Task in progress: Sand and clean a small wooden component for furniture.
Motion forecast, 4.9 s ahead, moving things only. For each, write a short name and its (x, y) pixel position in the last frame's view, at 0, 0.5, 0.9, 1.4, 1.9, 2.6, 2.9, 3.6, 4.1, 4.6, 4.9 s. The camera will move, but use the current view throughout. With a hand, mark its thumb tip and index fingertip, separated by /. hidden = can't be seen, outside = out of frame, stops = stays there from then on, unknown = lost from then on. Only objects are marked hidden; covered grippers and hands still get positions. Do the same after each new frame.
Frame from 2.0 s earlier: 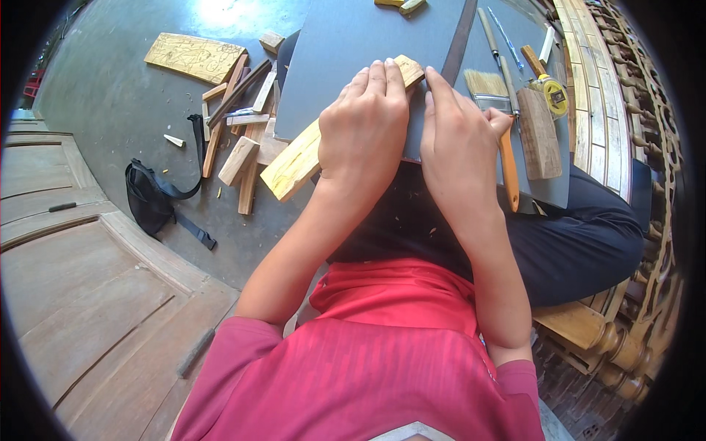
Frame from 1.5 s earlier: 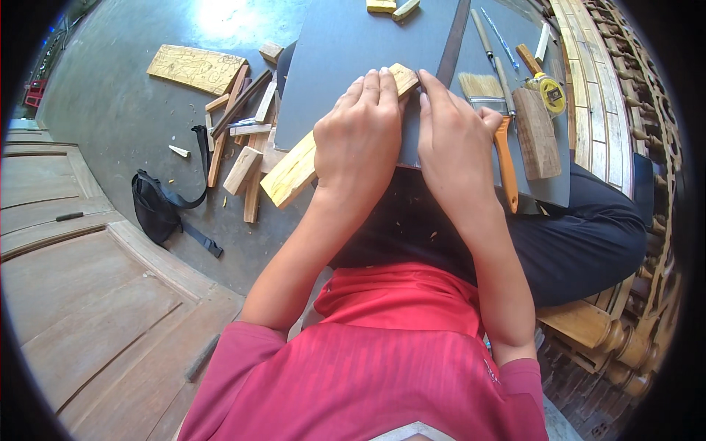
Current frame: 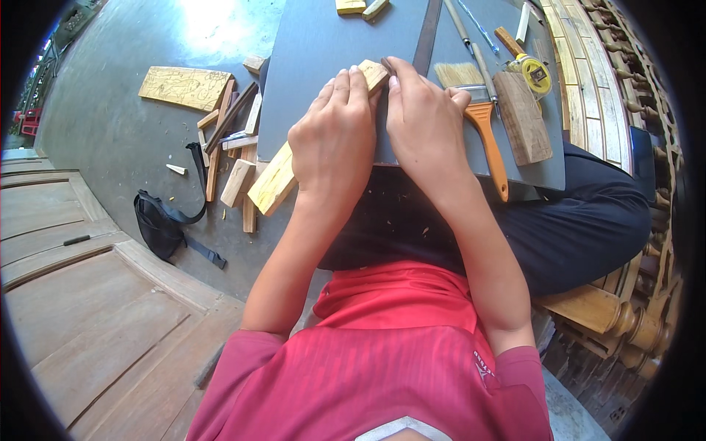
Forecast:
folded dark brown sandpaper: (389, 69) (395, 79) (394, 77) (386, 69) hidden hidden hidden (387, 70) (393, 81) (385, 67) (439, 76)
right hand: (398, 82)/(397, 64) (407, 101)/(401, 80) (406, 94)/(400, 78) (396, 91)/(394, 73) (393, 104)/(399, 69) (394, 93)/(399, 57) (393, 92)/(398, 60) (397, 88)/(395, 69) (399, 96)/(395, 79) (394, 81)/(393, 69) (449, 90)/(441, 68)

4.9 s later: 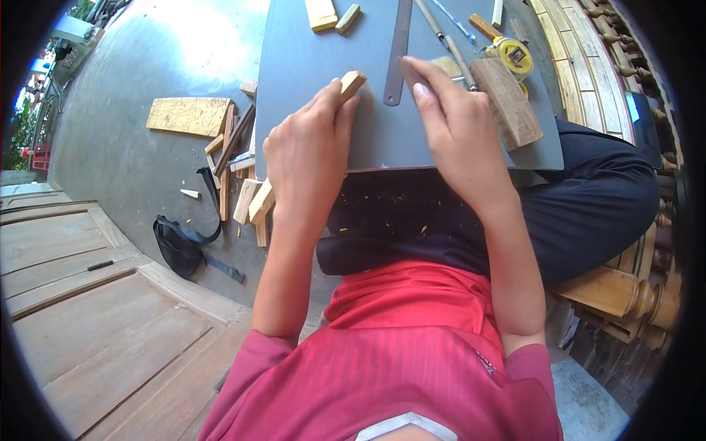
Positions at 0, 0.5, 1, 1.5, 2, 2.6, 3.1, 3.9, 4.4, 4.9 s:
long yellow wooden strip: (303, 146) (267, 141) (250, 134) (251, 146) (253, 156) (312, 202) (316, 203) (322, 206) stops
folded dark brown sandpaper: (413, 77) (353, 76) (353, 86) (388, 35) (423, 41) stops
orange-handled paintbrush: (453, 79) (453, 79) (453, 79) (453, 79) (453, 79) (479, 86) (392, 37) (331, 40) (317, 31) (288, 57)
left hand: (355, 100)/(340, 84) (338, 91)/(323, 84) (328, 104)/(315, 86) (319, 108)/(303, 91) (287, 130)/(270, 104) (362, 172)/(344, 130) (371, 174)/(352, 131) (382, 182)/(363, 134) (390, 182)/(367, 134) (391, 180)/(369, 135)
right hand: (419, 90)/(411, 69) (368, 87)/(368, 61) (384, 91)/(375, 52) (407, 58)/(402, 28) (488, 155)/(504, 129) (557, 81)/(550, 67) (369, 11)/(392, 13) (293, 29)/(327, 27) (294, 31)/(322, 32) (276, 53)/(301, 45)

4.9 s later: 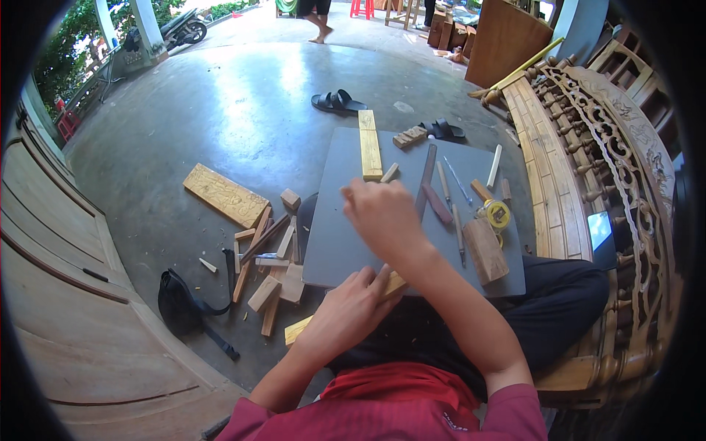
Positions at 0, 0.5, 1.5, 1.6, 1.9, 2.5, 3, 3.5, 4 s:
long yellow wooden strip: (346, 308) (347, 308) (345, 309) (346, 309) (349, 313) (336, 305) (315, 279) (271, 244) (264, 263)
orange-handled paintbrush: (347, 195) (331, 203) (384, 196) (385, 197) (343, 215) (411, 221) (413, 244) (394, 225) (394, 225)
left hand: (400, 300)/(389, 266) (400, 302)/(391, 269) (398, 307)/(394, 268) (399, 307)/(395, 268) (399, 315)/(400, 278) (383, 295)/(377, 268) (346, 278)/(347, 259) (292, 229)/(277, 211) (277, 241)/(250, 225)
right hand: (346, 192)/(362, 192) (331, 197)/(339, 201) (367, 197)/(383, 204) (372, 196)/(389, 202) (341, 214)/(350, 219) (434, 197)/(423, 206) (424, 245)/(419, 242) (436, 280)/(433, 251) (494, 272)/(510, 249)

